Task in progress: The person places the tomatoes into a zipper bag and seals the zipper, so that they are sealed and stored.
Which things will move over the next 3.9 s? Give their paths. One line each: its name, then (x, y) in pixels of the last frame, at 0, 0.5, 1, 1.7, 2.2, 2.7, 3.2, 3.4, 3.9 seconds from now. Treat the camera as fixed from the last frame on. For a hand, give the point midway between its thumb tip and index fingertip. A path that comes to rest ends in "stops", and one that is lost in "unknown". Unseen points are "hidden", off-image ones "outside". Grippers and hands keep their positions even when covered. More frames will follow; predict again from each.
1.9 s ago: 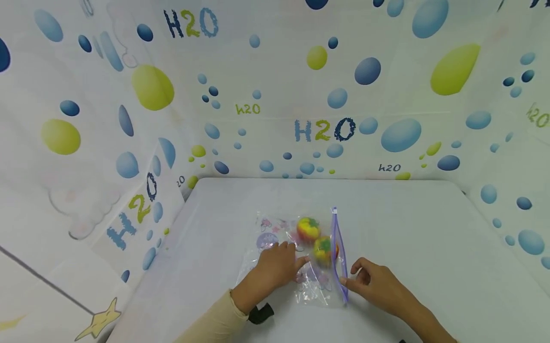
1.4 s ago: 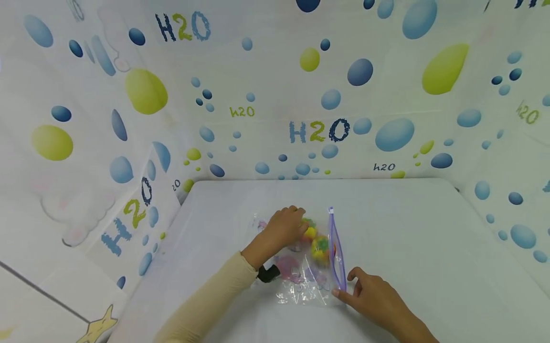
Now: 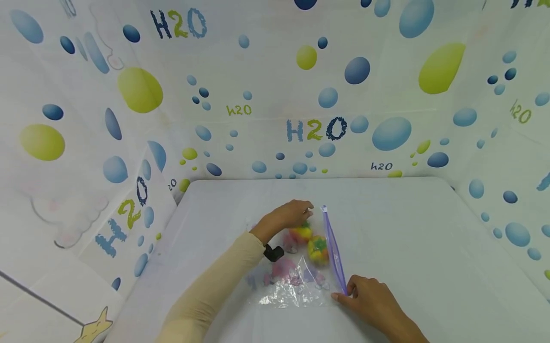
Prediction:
clear zipper bag with purple seal: (294, 259) (295, 265) (293, 268) (292, 270) (293, 270) (293, 266) (295, 260) stops
yellow-red tomato with green stem: (300, 232) (294, 233) (286, 237) (278, 243) (274, 246) (274, 240) (274, 235) (275, 233) (278, 239)
mostly red tomato with green stem: (318, 250) (319, 245) (313, 240) (304, 239) (300, 236) (301, 230) (301, 224) (303, 222) (306, 231)
left hand: (306, 212) (293, 211) (279, 214) (263, 222) (256, 226) (252, 222) (249, 218) (249, 217) (251, 221)
right hand: (335, 297) (345, 281) (347, 261) (338, 243) (331, 240) (334, 233) (338, 226) stops

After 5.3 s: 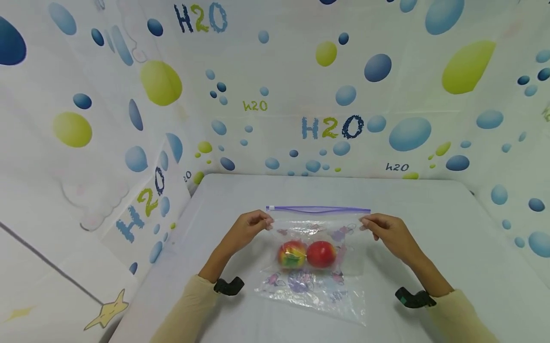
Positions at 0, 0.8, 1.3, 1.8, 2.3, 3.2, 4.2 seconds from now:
left hand: (265, 222) (268, 215) (267, 215) (267, 215) (267, 214) (265, 210) (265, 215)
right hand: (355, 223) (341, 209) (303, 204) (269, 208) (265, 209) (264, 209) (265, 213)

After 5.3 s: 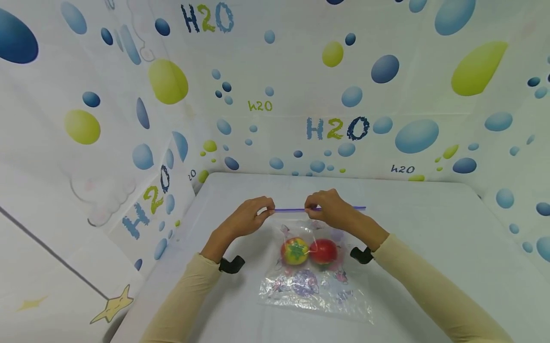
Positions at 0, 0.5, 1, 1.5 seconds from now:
left hand: (266, 212) (258, 210) (255, 210) unknown
right hand: (299, 212) (323, 208) (337, 208) unknown

